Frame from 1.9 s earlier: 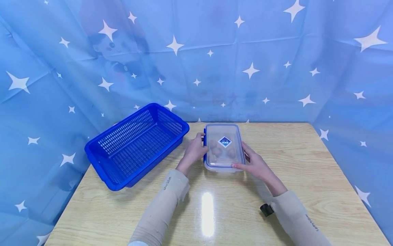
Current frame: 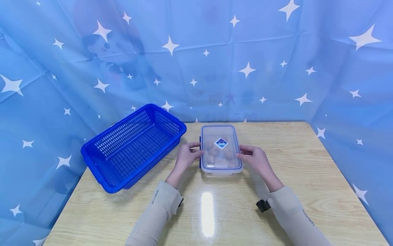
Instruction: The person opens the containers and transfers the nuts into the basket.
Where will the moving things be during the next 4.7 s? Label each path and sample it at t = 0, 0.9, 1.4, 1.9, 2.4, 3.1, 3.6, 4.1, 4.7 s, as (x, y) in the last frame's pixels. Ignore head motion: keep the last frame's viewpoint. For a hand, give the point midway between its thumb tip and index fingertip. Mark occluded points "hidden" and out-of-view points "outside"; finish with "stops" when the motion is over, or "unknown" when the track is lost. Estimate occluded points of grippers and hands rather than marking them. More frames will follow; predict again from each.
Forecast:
clear plastic lid with blue seal: (220, 147) (222, 145) (222, 143) (220, 140) (221, 137) (221, 133) (222, 130) (223, 127) (225, 126)
left hand: (207, 147) (208, 145) (208, 143) (206, 140) (206, 137) (206, 133) (205, 130) stops
right hand: (244, 150) (244, 148) (245, 146) (244, 144) (244, 140) (247, 136) (248, 133) stops

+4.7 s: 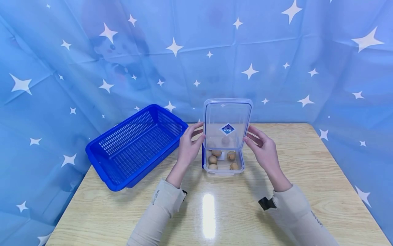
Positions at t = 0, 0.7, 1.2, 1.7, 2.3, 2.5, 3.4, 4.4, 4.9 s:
clear plastic lid with blue seal: (227, 126) (228, 127) (228, 131) (228, 131) (231, 132) (233, 133) (250, 138) (275, 153) (275, 161)
left hand: (209, 129) (208, 129) (208, 130) (209, 131) (213, 134) (215, 137) (235, 145) (272, 164) (276, 168)
right hand: (252, 131) (259, 128) (259, 130) (258, 134) (260, 134) (262, 135) (278, 140) (302, 154) unknown

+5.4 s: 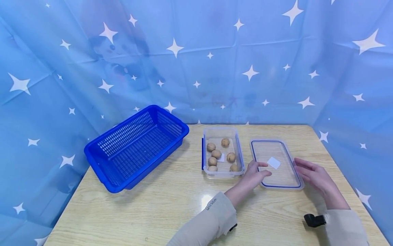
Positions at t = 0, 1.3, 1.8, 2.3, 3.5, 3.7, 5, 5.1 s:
left hand: (276, 170) (248, 144) (235, 145) (238, 152) (241, 168) stops
right hand: (297, 162) (278, 149) (258, 149) (244, 158) (241, 161) unknown

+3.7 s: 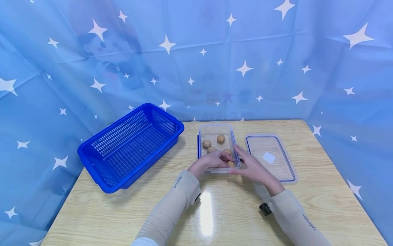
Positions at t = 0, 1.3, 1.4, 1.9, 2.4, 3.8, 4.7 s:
walnut: (230, 164) (231, 163) (231, 161) (231, 154) (224, 141) (188, 117) (169, 109)
left hand: (237, 164) (238, 163) (238, 162) (237, 152) (229, 140) (192, 116) (172, 107)

